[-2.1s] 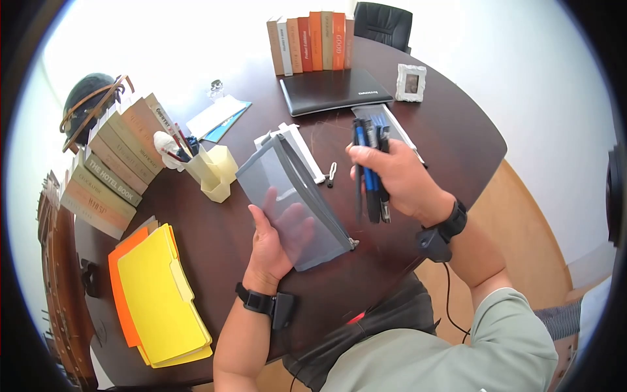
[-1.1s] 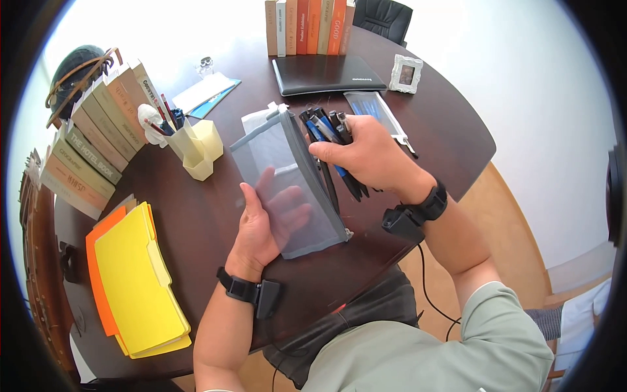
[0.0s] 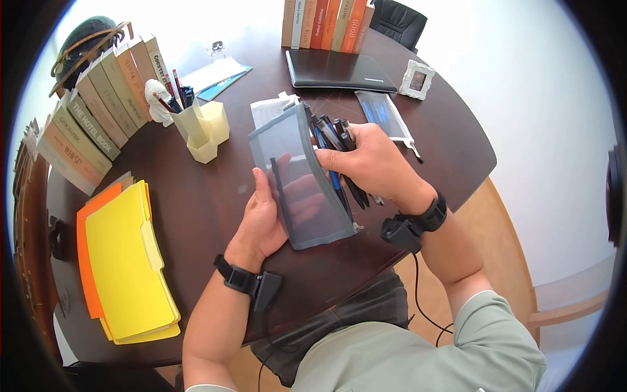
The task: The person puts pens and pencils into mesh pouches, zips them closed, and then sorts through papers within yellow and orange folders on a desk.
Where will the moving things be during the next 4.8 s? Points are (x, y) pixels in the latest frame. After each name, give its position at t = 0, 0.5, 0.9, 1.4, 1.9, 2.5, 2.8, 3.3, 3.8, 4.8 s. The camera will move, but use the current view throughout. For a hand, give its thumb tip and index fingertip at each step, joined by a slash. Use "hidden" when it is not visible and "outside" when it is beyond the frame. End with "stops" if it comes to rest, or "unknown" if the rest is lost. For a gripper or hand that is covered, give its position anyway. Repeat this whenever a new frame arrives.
gray mesh zipper pouch: (301, 178) (299, 177) (304, 177) (309, 178) (301, 177) (303, 179) (297, 176) (288, 170) (289, 172) (294, 173)
bunch of black and blue pens: (339, 160) (339, 159) (341, 160) (352, 157) (349, 157) (338, 159) (336, 156) (353, 124) (353, 136) (331, 139)
left hand: (255, 167)/(301, 160) (255, 169)/(290, 157) (255, 168)/(293, 159) (256, 168)/(287, 156) (255, 170)/(288, 161) (258, 169)/(296, 162) (253, 169)/(289, 158) (243, 169)/(276, 157) (243, 169)/(271, 158) (249, 170)/(280, 160)
right hand: (320, 155)/(328, 162) (316, 148)/(321, 147) (320, 148)/(324, 148) (335, 143)/(338, 152) (326, 142)/(333, 154) (316, 151)/(318, 156) (308, 142)/(312, 146) (351, 89)/(342, 100) (365, 96)/(344, 107) (311, 142)/(317, 133)

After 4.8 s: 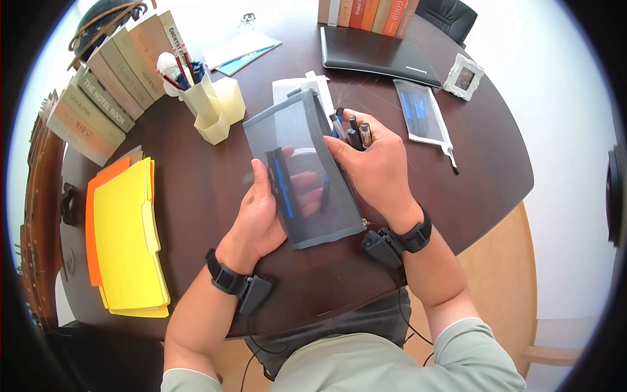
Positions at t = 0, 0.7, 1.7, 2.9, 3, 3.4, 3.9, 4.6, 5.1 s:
bunch of black and blue pens: (351, 137) (330, 168) (366, 157) (340, 158) (330, 161) (375, 158) (396, 149) (357, 155) (358, 151)
left hand: (252, 161)/(292, 152) (263, 160)/(303, 154) (287, 169)/(298, 152) (284, 164)/(311, 162) (274, 167)/(301, 164) (275, 168)/(296, 168) (287, 170)/(295, 153) (288, 169)/(299, 152) (282, 167)/(295, 149)
right hand: (324, 138)/(336, 127) (312, 175)/(319, 166) (355, 113)/(345, 123) (329, 155)/(322, 166) (326, 160)/(322, 168) (359, 116)/(346, 125) (418, 96)/(406, 94) (363, 115)/(350, 97) (346, 130)/(338, 110)

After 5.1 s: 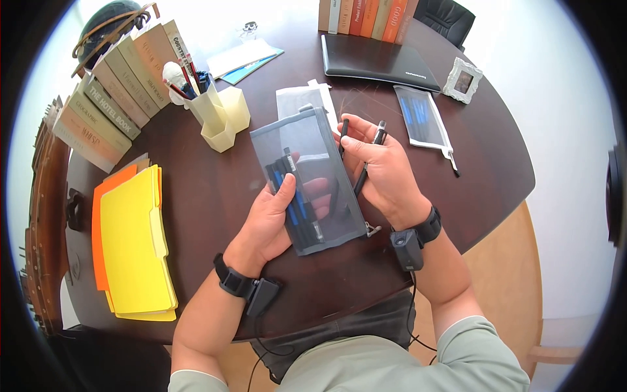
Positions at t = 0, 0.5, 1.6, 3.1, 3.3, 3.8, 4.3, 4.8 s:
gray mesh zipper pouch: (308, 182) (308, 183) (301, 181) (304, 182) (304, 182) (303, 184) (303, 185) (288, 172)
bunch of black and blue pens: (361, 157) (358, 156) (347, 152) (344, 151) (297, 194) (296, 195) (293, 199) (278, 188)
left hand: (288, 174)/(300, 157) (289, 173)/(308, 163) (280, 167)/(302, 164) (281, 169)/(304, 166) (281, 169)/(304, 165) (280, 168)/(308, 164) (293, 178)/(300, 161) (274, 170)/(291, 162)
right hand: (348, 137)/(340, 118) (335, 138)/(328, 132) (322, 169)/(319, 163) (322, 155)/(328, 146) (322, 156)/(329, 138) (322, 158)/(314, 147) (320, 160)/(303, 155) (325, 166)/(318, 151)

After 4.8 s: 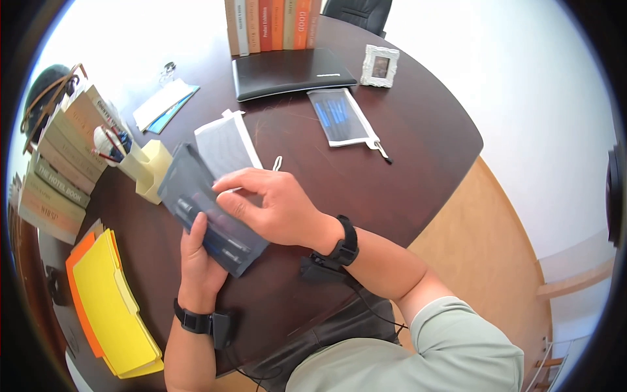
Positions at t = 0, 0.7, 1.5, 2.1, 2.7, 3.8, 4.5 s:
gray mesh zipper pouch: (211, 211) (201, 210) (204, 213) (189, 211) (193, 210) (217, 184) (196, 183)
bunch of black and blue pens: (206, 227) (198, 225) (203, 229) (189, 224) (191, 226) (206, 201) (188, 198)
left hand: (196, 213)/(212, 199) (183, 215)/(212, 202) (201, 215)/(207, 200) (175, 213)/(186, 201) (190, 211)/(193, 196) (219, 228)/(229, 216) (212, 221)/(210, 208)
right hand: (224, 201)/(220, 188) (222, 219)/(222, 203) (226, 203)/(222, 188) (255, 204)/(246, 192) (245, 206)/(244, 201) (236, 201)/(219, 190) (240, 198)/(225, 192)

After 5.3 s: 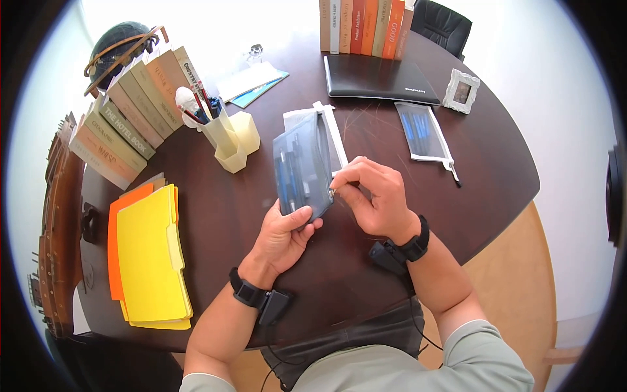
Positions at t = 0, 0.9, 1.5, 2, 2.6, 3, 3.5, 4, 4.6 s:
gray mesh zipper pouch: (303, 169) (324, 166) (332, 172) (317, 163) (361, 115) (414, 123) stops
bunch of black and blue pens: (293, 179) (315, 165) (323, 170) (311, 163) (357, 114) (410, 122) (409, 128) stops
empty white mesh zipper pouch: (316, 135) (316, 135) (316, 135) (316, 135) (316, 135) (316, 135) (316, 135) (304, 139) (287, 165)
left hand: (306, 204)/(306, 194) (311, 209)/(315, 185) (317, 211)/(325, 190) (313, 210)/(318, 186) (314, 208)/(311, 186) (309, 203)/(305, 190) (298, 199)/(298, 191) (296, 196)/(296, 190) (233, 183)/(279, 169)
right hand: (341, 184)/(339, 184) (329, 196)/(325, 194) (382, 135)/(383, 129) (331, 156)/(331, 150) (385, 134)/(385, 123) (414, 122)/(425, 103) (329, 174)/(338, 144) (333, 165)/(332, 160) (336, 172)/(334, 167)

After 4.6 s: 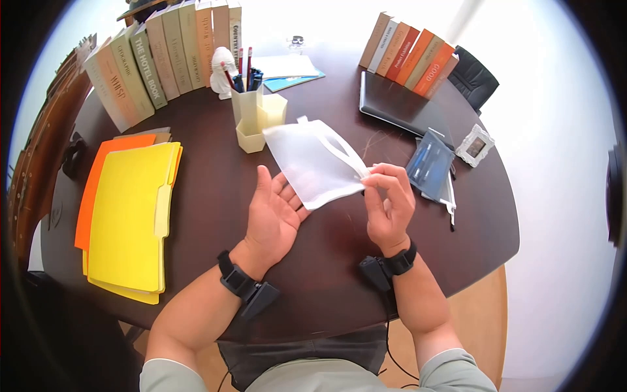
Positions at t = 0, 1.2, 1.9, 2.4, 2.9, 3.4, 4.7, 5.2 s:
empty white mesh zipper pouch: (315, 164) (321, 184) (342, 205) (341, 201) (331, 197) (335, 201) (333, 202) (356, 223)
left hand: (258, 163)/(304, 165) (280, 171)/(303, 164) (303, 183)/(329, 180) (296, 178)/(328, 178) (282, 174)/(313, 168) (287, 176)/(325, 174) (287, 179)/(326, 177) (291, 182)/(342, 187)
right hand: (367, 185)/(367, 180) (345, 200)/(348, 192) (335, 222)/(321, 177) (339, 211)/(327, 188) (340, 215)/(327, 192) (342, 225)/(325, 211) (393, 173)/(400, 156) (333, 124)/(337, 112)

